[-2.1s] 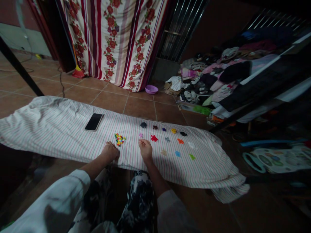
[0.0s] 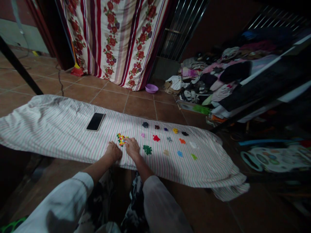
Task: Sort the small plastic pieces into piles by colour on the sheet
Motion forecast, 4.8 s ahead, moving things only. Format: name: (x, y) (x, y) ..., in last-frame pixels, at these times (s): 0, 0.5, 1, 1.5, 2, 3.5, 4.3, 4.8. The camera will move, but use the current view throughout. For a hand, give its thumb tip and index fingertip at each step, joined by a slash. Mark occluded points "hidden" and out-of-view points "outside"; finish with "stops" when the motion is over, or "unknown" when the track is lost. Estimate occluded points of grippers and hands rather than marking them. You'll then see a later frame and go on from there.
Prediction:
small yellow plastic piece: hidden hidden (123, 136) (123, 136) (123, 136) (175, 137) (177, 134) (177, 132)
right hand: (127, 143)/(124, 140) (126, 143)/(123, 139) (125, 140)/(122, 137) (123, 139)/(121, 139) (123, 138)/(122, 138) (175, 135)/(175, 135) unknown

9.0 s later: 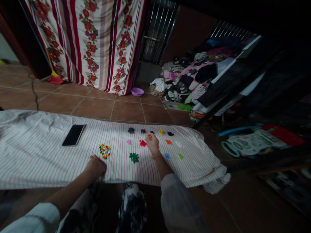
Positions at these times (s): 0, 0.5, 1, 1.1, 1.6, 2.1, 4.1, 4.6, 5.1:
small yellow plastic piece: (149, 137) (162, 134) (163, 134) (163, 134) (162, 133) (160, 132) hidden hidden hidden
right hand: (147, 138)/(146, 135) (162, 136)/(161, 134) (163, 135)/(162, 132) (163, 136)/(163, 132) (161, 135)/(163, 130) (158, 131)/(160, 128) unknown

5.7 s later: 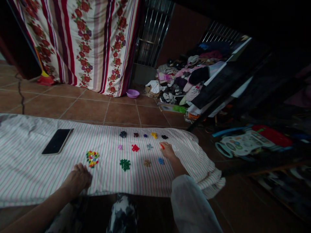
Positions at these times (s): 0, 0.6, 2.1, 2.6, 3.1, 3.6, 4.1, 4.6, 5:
right hand: (162, 149)/(159, 144) (161, 149)/(158, 145) (165, 154)/(162, 147) (168, 153)/(165, 148) (158, 149)/(155, 146) (115, 158)/(112, 156) (95, 167)/(91, 166) (96, 163)/(92, 163) (95, 162)/(92, 164)

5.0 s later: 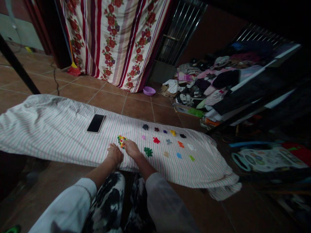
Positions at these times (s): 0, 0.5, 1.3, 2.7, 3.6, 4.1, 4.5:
small orange plastic piece: (123, 144) (124, 143) (178, 145) hidden hidden hidden hidden
left hand: (120, 156)/(117, 147) (119, 156)/(116, 149) (118, 156)/(116, 153) unknown
right hand: (125, 145)/(122, 147) (127, 145)/(125, 144) (176, 146)/(174, 145) (179, 143)/(177, 141) (131, 144)/(127, 141) (129, 142)/(126, 139) (129, 142)/(127, 140)

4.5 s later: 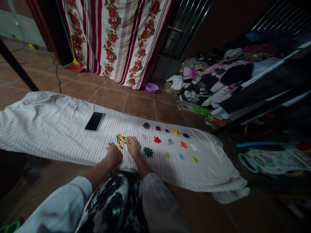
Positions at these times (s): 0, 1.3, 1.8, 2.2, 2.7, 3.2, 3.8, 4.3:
small lime green plastic piece: (127, 140) (131, 144) (153, 151) (171, 156) (195, 164) (197, 164) hidden hidden
right hand: (128, 141)/(126, 139) (132, 142)/(129, 145) unknown

